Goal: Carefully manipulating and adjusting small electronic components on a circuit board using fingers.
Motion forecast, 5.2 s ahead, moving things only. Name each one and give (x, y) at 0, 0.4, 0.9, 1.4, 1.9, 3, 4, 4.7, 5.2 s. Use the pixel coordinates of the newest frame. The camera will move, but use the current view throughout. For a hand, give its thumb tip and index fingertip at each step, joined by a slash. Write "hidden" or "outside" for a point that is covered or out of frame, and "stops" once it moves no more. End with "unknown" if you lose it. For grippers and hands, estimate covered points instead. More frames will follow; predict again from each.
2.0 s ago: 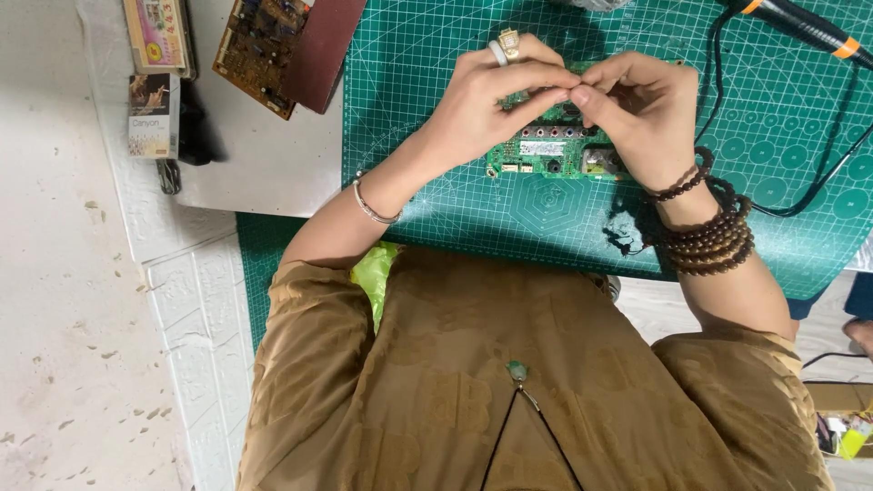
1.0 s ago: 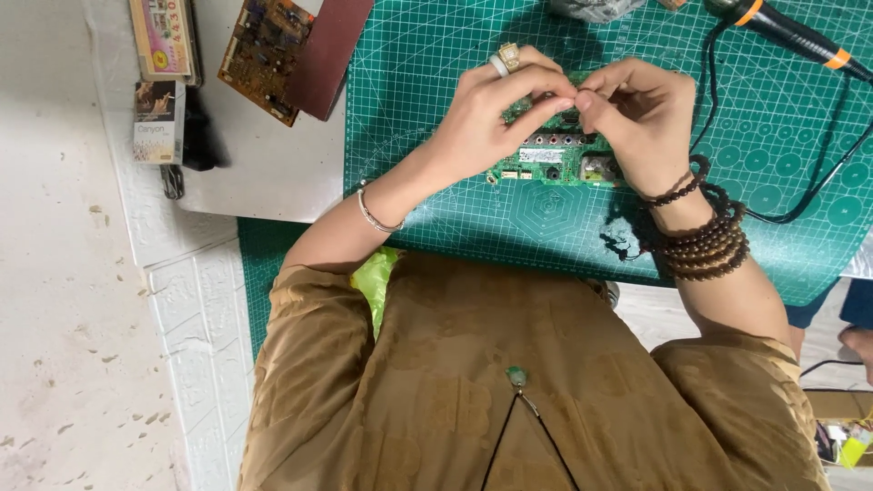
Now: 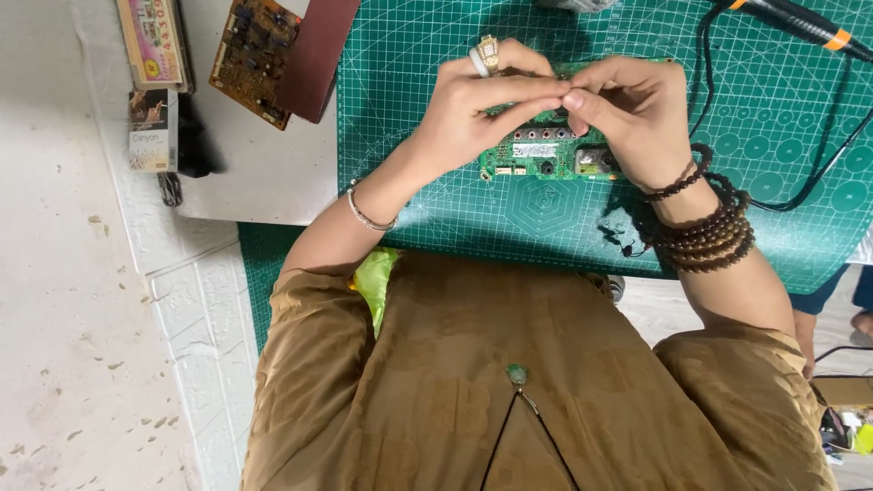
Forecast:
left hand: (556, 101)/(567, 85) (556, 100)/(557, 89) (556, 98)/(557, 89) (554, 98)/(552, 93) (555, 102)/(558, 92) (556, 106)/(561, 92) (553, 103)/(556, 88) (551, 97)/(552, 89) (545, 90)/(546, 86)

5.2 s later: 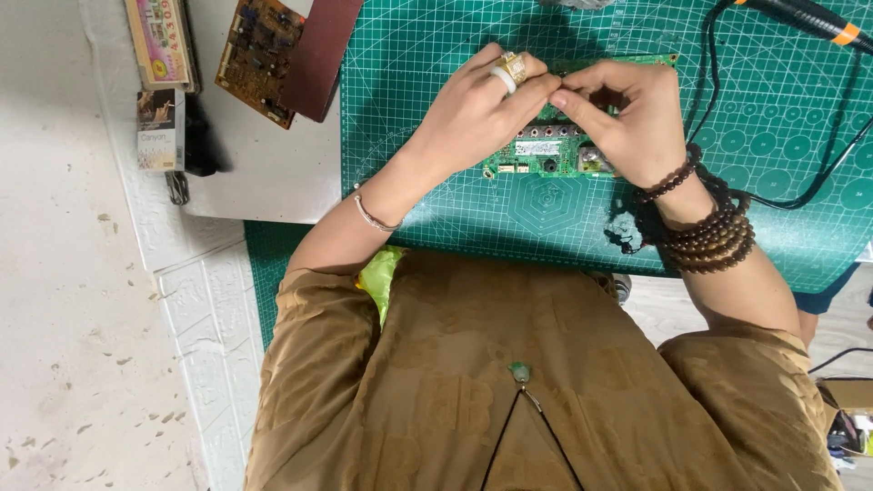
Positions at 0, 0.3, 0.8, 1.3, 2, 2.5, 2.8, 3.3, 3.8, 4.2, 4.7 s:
tiny electronic component with thin wire leads: (561, 85) (560, 88) (559, 93) (560, 91) (560, 92) (560, 96) (561, 99) (565, 99) (562, 99) (563, 103) (564, 108)
left hand: (546, 87)/(547, 83) (549, 91)/(548, 88) (550, 90)/(541, 93) (545, 90)/(551, 84) (554, 97)/(555, 86) (554, 99)/(552, 95) (554, 102)/(554, 98) (561, 104)/(551, 120) (558, 102)/(557, 118) (560, 108)/(555, 111) (558, 109)/(558, 105)
right hand: (549, 96)/(556, 89) (544, 99)/(556, 91) (545, 97)/(554, 100) (547, 96)/(557, 100) (558, 90)/(558, 94) (558, 93)/(562, 98) (561, 94)/(563, 106) (565, 96)/(568, 108) (558, 101)/(572, 106) (560, 100)/(572, 104) (566, 100)/(571, 111)

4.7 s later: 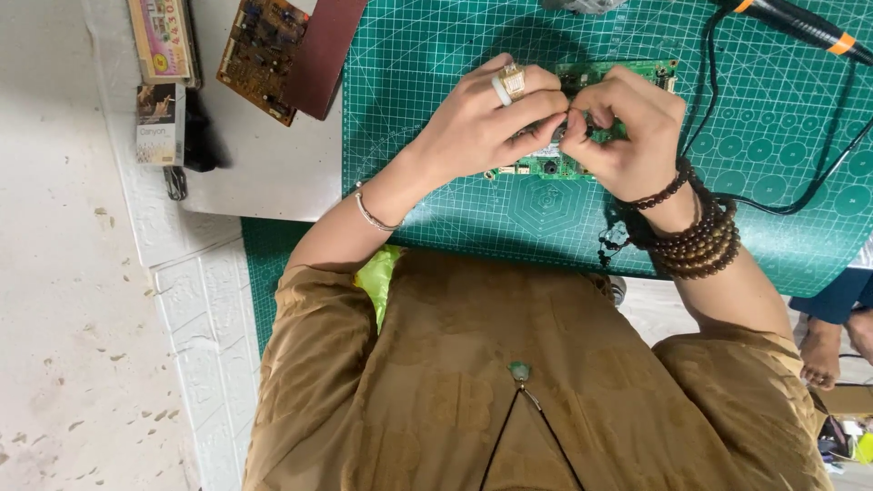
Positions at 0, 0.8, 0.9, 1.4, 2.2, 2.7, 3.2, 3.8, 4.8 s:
left hand: (562, 112)/(562, 108) (569, 117)/(564, 115) (569, 115)/(570, 104) (568, 122)/(563, 112) (568, 127)/(569, 116) (570, 120)/(565, 119) (570, 115)/(557, 137) (564, 120)/(561, 121) (567, 125)/(564, 116)
right hand: (570, 103)/(574, 114) (571, 108)/(580, 114) (572, 108)/(581, 115) (570, 116)/(581, 120) (573, 112)/(579, 126) (570, 117)/(578, 123) (565, 118)/(578, 125) stops

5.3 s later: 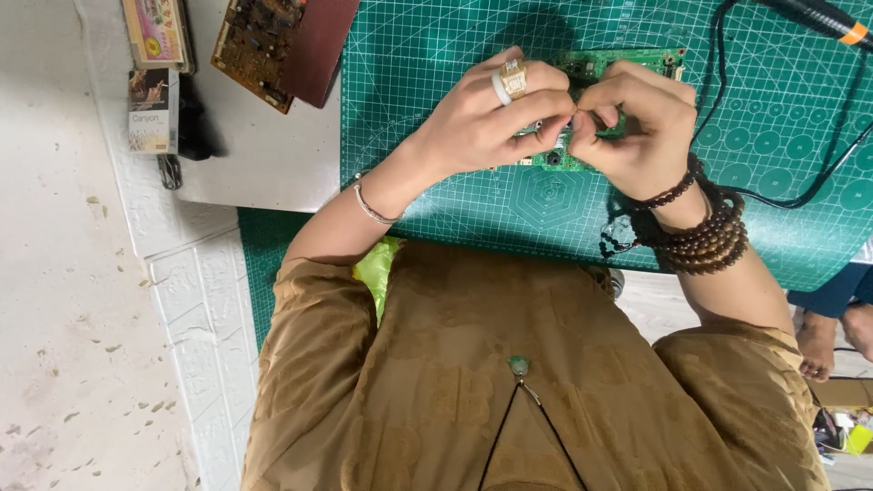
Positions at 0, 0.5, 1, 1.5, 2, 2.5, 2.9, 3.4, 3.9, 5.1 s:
tiny electronic component with thin wire leads: (576, 110) (574, 102) (570, 101) (571, 98) (576, 94) stops
left hand: (569, 111)/(564, 107) (574, 102)/(557, 126) (568, 103)/(563, 114) (566, 105)/(561, 102) (568, 102)/(570, 88) (567, 99)/(567, 93) (568, 96)/(576, 80) (570, 92)/(563, 97) (565, 88)/(571, 89) (567, 92)/(582, 82)
right hand: (567, 105)/(577, 115) (568, 105)/(576, 108) (576, 100)/(583, 109) (566, 95)/(577, 101) (579, 89)/(580, 102) (572, 91)/(575, 102) (579, 91)/(582, 103) (575, 96)/(578, 100) (575, 102)/(580, 99) (578, 94)/(581, 97)

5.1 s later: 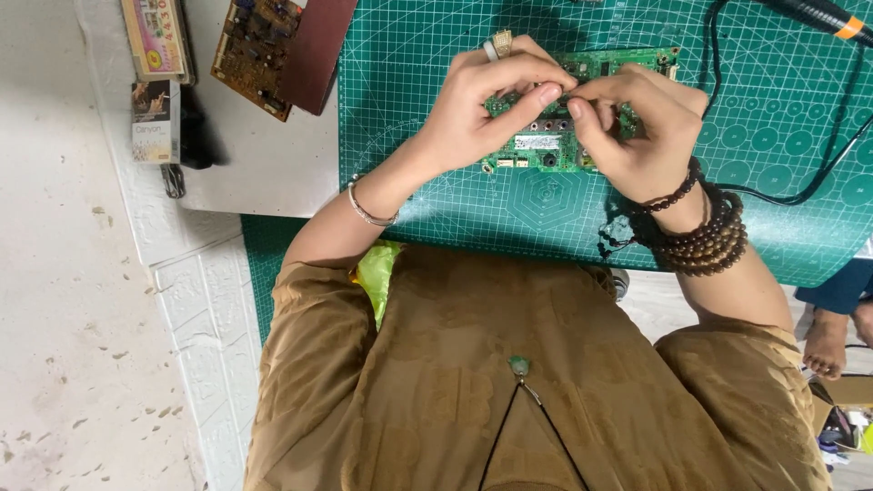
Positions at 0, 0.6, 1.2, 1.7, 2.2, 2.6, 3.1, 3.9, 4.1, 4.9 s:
tiny electronic component with thin wire leads: (566, 93) (568, 93) (567, 95) (565, 99) (565, 100) (565, 97) (566, 100) (569, 95) (565, 95) (583, 84)
left hand: (557, 93)/(573, 83) (557, 95)/(575, 84) (561, 106)/(575, 85) (563, 111)/(570, 92) (559, 108)/(557, 94) (558, 98)/(558, 88) (561, 96)/(552, 87) (556, 92)/(556, 97) (553, 92)/(547, 99) (562, 101)/(573, 83)
right hand: (569, 95)/(573, 98) (576, 97)/(573, 95) (575, 90)/(580, 91) (570, 93)/(581, 92) (573, 101)/(581, 98) (569, 108)/(575, 101) (570, 106)/(576, 101) (576, 94)/(586, 97) (575, 97)/(584, 97) (589, 78)/(592, 96)

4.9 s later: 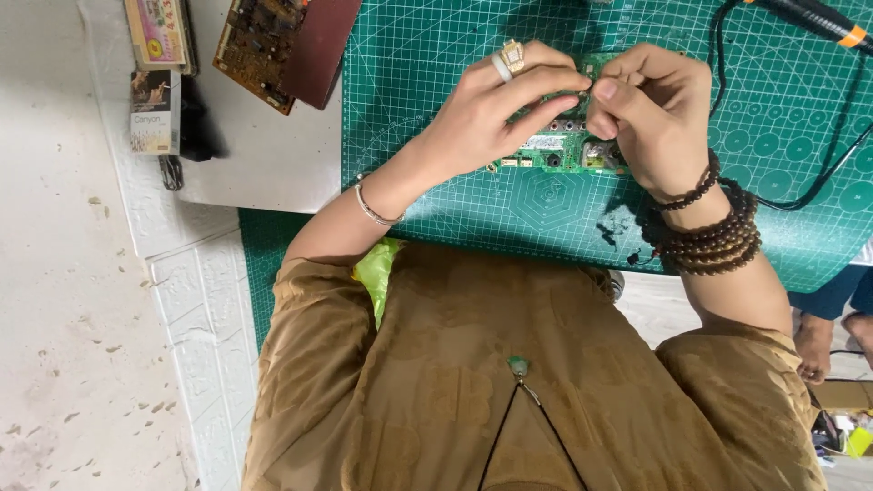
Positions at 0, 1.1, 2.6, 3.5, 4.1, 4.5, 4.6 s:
tiny electronic component with thin wire leads: (592, 85) (573, 103) (567, 115) (582, 94) (581, 89) (571, 89) (570, 90)
left hand: (571, 101)/(583, 83) (572, 106)/(568, 99) (567, 124)/(558, 110) (577, 116)/(567, 94) (573, 97)/(572, 82) (566, 92)/(563, 87) (565, 91)/(559, 87)
right hand: (598, 79)/(600, 97) (574, 101)/(576, 105) (568, 116)/(572, 120) (594, 86)/(589, 98) (582, 88)/(578, 93) (574, 88)/(573, 99) (575, 88)/(575, 100)

